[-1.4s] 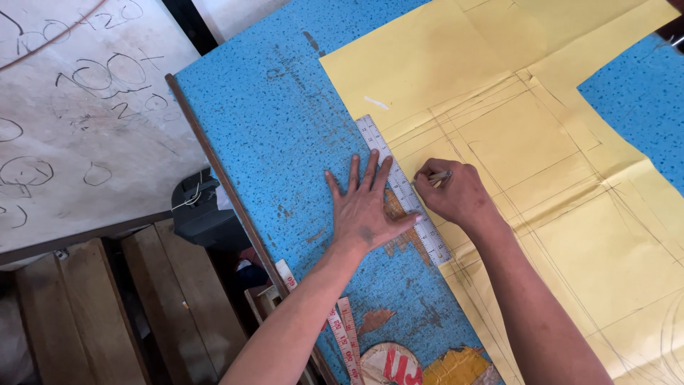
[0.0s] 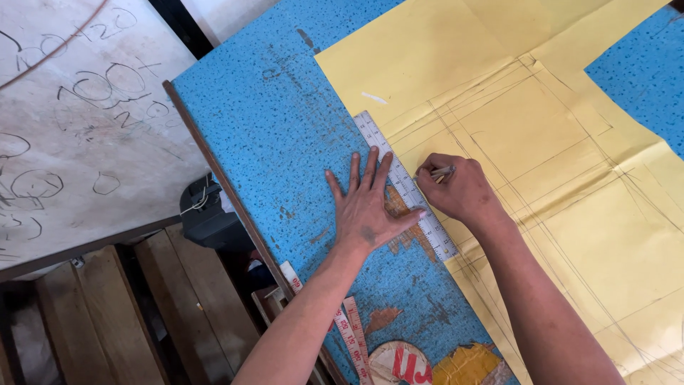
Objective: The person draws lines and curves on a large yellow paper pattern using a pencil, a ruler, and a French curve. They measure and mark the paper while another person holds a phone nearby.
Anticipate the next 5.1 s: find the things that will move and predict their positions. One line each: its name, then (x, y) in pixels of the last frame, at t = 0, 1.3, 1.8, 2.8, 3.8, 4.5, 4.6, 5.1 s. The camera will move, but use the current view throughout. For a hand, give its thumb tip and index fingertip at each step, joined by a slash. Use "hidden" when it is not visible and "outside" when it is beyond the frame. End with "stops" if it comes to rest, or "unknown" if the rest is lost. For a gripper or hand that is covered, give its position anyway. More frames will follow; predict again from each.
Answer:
short metal ruler: (405, 185) (405, 184) (402, 184) (507, 346) (516, 357) outside stops
silver mechanical pencil: (436, 173) (437, 176) (404, 130) (522, 301) (516, 297) (512, 283) stops
left hand: (426, 212)/(391, 152) (428, 211)/(390, 153) (421, 210)/(388, 152) (535, 379)/(480, 301) outside/(483, 301) outside/(507, 330) stops
right hand: (423, 174)/(420, 178) (420, 176)/(420, 179) (390, 128)/(383, 129) (504, 294)/(496, 281) (496, 292)/(488, 279) (494, 283)/(483, 270) stops

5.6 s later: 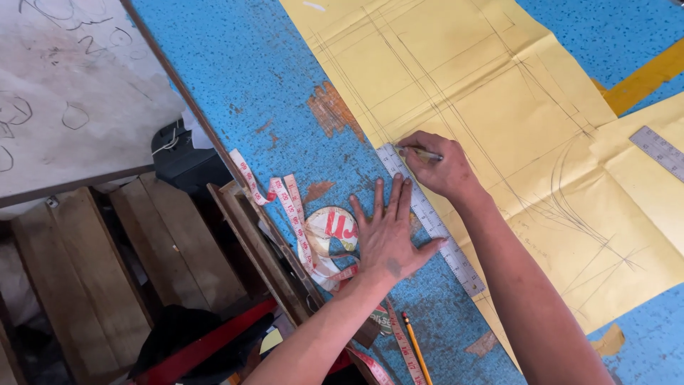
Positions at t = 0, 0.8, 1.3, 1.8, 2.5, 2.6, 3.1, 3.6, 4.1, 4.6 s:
short metal ruler: (430, 220) (432, 219) (435, 221) (436, 224) (439, 224) (439, 224) (417, 197) (414, 199) (469, 219) (472, 219)
silver mechanical pencil: (420, 152) (492, 248) (464, 211) (482, 241) (506, 277) (507, 281) outside (488, 377) (473, 340) (471, 338)
left hand: (446, 238)/(409, 180) (452, 243)/(411, 183) (456, 245)/(413, 184) (455, 247)/(416, 185) (458, 247)/(417, 184) (459, 247)/(417, 185) (435, 219)/(405, 152) (404, 203)/(399, 187) (463, 220)/(481, 217) (467, 221)/(480, 215)
right hand: (406, 151)/(397, 142) (469, 243)/(467, 241) (446, 211)/(444, 207) (469, 242)/(467, 243) (490, 269)/(480, 260) (489, 270)/(480, 264) (506, 380)/(499, 357) (480, 359)/(488, 339) (474, 322)/(485, 310) (473, 321)/(485, 311)

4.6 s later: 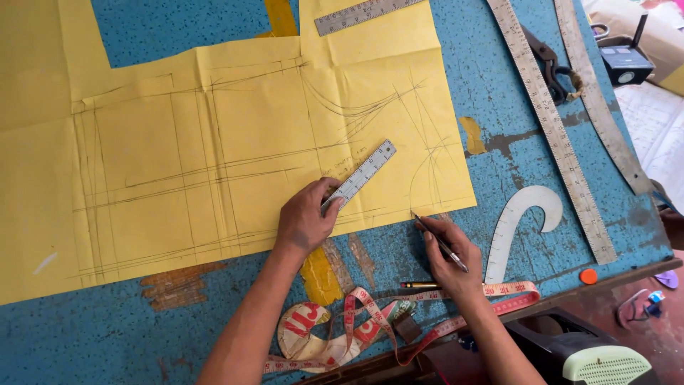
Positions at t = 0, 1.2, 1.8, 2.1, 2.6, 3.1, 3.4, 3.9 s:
short metal ruler: (340, 196) (398, 298) (418, 303) (379, 294) (429, 305) stops
silver mechanical pencil: (439, 242) (459, 274) (479, 281) (507, 277) (503, 255) (460, 216) stops
pink and white measuring tape: (361, 310) (361, 310) (366, 316) (348, 323) (358, 326) stops
left hand: (340, 202)/(340, 186) (397, 277)/(393, 273) (417, 307)/(408, 295) (373, 287)/(369, 280) (422, 288)/(409, 280) stops
right hand: (427, 233)/(421, 218) (440, 270)/(430, 258) (467, 282)/(459, 270) (493, 273)/(482, 267) (488, 257)/(470, 232) (439, 217)/(432, 215) stops

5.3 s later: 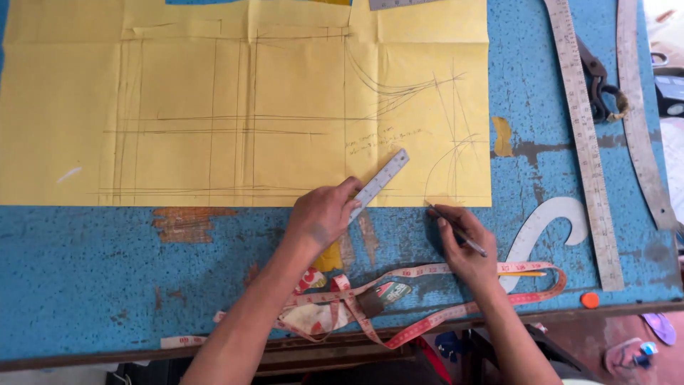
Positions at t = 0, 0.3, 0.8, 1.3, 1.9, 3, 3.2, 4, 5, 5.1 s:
short metal ruler: (355, 205) (351, 193) (347, 200) (353, 203) (351, 200) (350, 201) (351, 201) (338, 176) (346, 180) (343, 181)
silver mechanical pencil: (457, 230) (452, 228) (439, 221) (437, 219) (430, 218) (425, 227) (394, 233) (411, 236) (429, 220) (429, 221)
left hand: (356, 204)/(359, 192) (353, 191)/(361, 180) (354, 202)/(387, 183) (359, 206)/(398, 192) (356, 205)/(397, 192) (356, 199)/(396, 189) (356, 199)/(395, 190) (343, 176)/(381, 161) (352, 181)/(390, 166) (355, 183)/(392, 166)
right hand: (440, 219)/(433, 205) (437, 219)/(431, 205) (422, 209)/(421, 202) (423, 208)/(421, 201) (419, 205)/(419, 199) (419, 206)/(421, 197) (385, 208)/(383, 204) (403, 218)/(409, 205) (422, 205)/(427, 192) (421, 205)/(426, 192)

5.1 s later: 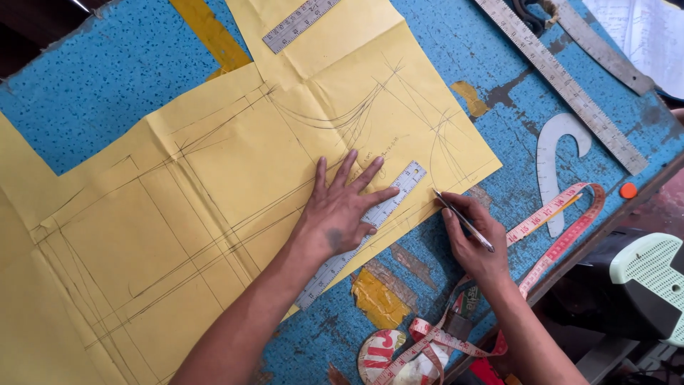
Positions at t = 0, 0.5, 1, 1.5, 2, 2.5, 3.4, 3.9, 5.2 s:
short metal ruler: (360, 235) (371, 227) (371, 226) (375, 227) (375, 228) (375, 229) (372, 229) (370, 232) (473, 267)
silver mechanical pencil: (464, 220) (459, 216) (458, 215) (455, 214) (454, 217) (461, 213) (478, 219) (484, 282) (502, 168)
left hand: (373, 229)/(395, 191) (387, 221)/(410, 182) (389, 221)/(412, 182) (392, 223)/(414, 183) (392, 223)/(414, 183) (392, 223)/(413, 183) (385, 221)/(409, 183) (393, 213)/(380, 205) (467, 245)/(453, 242)
right hand: (446, 209)/(442, 194) (444, 205)/(440, 189) (441, 202)/(436, 190) (438, 201)/(434, 188) (437, 202)/(434, 191) (446, 199)/(441, 186) (460, 208)/(458, 189) (462, 277)/(455, 259) (477, 181)/(466, 177)

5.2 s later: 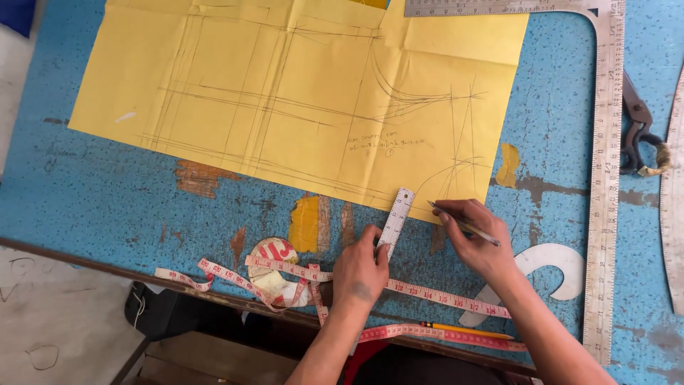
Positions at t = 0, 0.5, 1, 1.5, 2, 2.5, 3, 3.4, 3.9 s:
short metal ruler: (377, 267) (379, 268) (376, 265) (359, 225) (344, 167) (335, 176) (348, 179) stops
silver mechanical pencil: (465, 224) (452, 209) (450, 206) (446, 221) (436, 221) (423, 218) (416, 213) (416, 214) (322, 214)
left hand: (389, 249)/(384, 241) (389, 248)/(385, 240) (388, 249)/(384, 240) (367, 225)/(368, 213) (338, 170)/(361, 153) (338, 181)/(375, 167) (350, 185)/(391, 177) stops
right hand: (439, 214)/(435, 205) (432, 203)/(427, 199) (430, 199)/(427, 199) (425, 207)/(420, 199) (423, 202)/(419, 196) (417, 198)/(416, 190) (412, 193)/(410, 191) (413, 193)/(412, 191) (321, 193)/(327, 188)

